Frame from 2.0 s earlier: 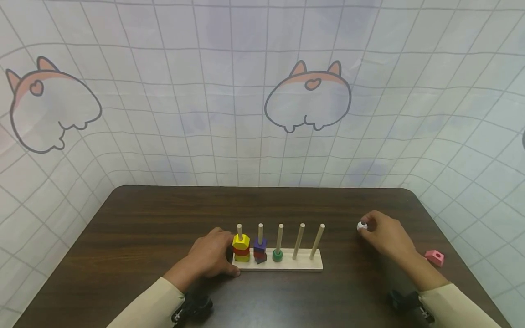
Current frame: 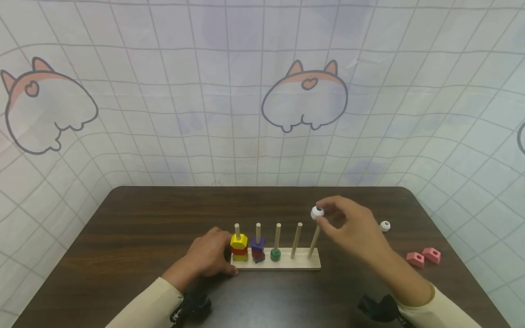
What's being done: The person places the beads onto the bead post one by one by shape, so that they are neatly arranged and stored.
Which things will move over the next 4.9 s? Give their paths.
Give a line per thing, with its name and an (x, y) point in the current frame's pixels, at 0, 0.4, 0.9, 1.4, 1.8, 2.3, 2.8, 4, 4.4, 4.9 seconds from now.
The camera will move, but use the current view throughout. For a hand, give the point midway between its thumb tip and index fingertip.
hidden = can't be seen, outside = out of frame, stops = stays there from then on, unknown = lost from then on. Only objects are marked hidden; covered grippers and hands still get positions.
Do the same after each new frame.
white round bead: (317, 212) (306, 216) (293, 217) (281, 221) (278, 228) (277, 240) (275, 249) stops
right hand: (314, 213) (304, 215) (290, 217) (279, 220) (277, 222) (286, 221) (285, 230) (332, 250) (361, 228) (377, 218)

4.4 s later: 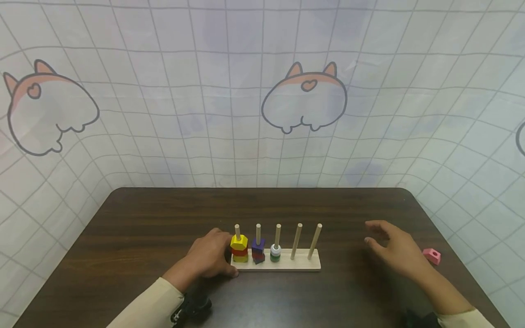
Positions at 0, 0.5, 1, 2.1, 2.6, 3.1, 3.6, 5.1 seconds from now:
white round bead: (384, 227) (384, 227) (385, 226) (357, 213) (341, 210) (324, 210) (306, 213) (279, 227)
right hand: (361, 229) (376, 218) (379, 220) (351, 210) (336, 209) (320, 210) (303, 214) (276, 223)

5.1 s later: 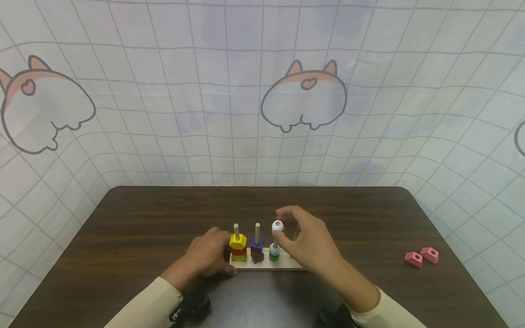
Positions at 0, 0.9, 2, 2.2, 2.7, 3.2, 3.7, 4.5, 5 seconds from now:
white round bead: (278, 226) (275, 242) stops
pink trapezoid bead: (413, 259) (413, 259) (413, 259) (413, 259) (413, 259) (408, 258) (402, 255) (364, 245) (331, 224)
right hand: (275, 223) (284, 224) (319, 249) (341, 247) (385, 248) (392, 252) (394, 250) (361, 244) (333, 225)

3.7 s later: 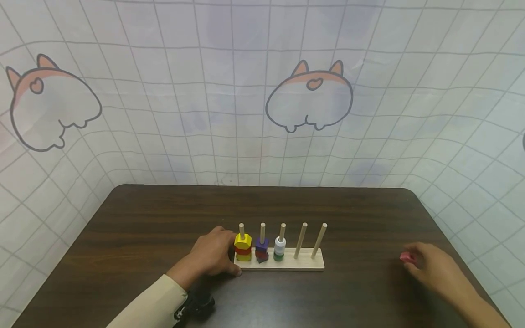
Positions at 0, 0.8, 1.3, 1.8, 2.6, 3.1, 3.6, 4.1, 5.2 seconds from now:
pink trapezoid bead: (407, 258) (369, 247) (336, 225) (325, 215) (303, 225) (300, 237) (297, 248) (296, 256) (296, 257)
right hand: (398, 253) (365, 245) (337, 226) (325, 216) (304, 225) (302, 229) (298, 234) (296, 247) (376, 239)

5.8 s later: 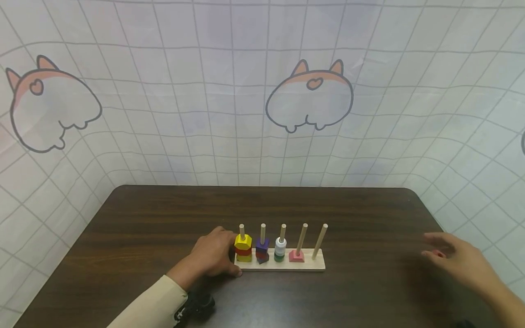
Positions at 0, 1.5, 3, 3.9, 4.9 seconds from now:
pink trapezoid bead: (439, 254) (376, 238) (315, 218) (303, 229) (297, 250)
right hand: (414, 241) (370, 236) (312, 218) (301, 227) (299, 250)

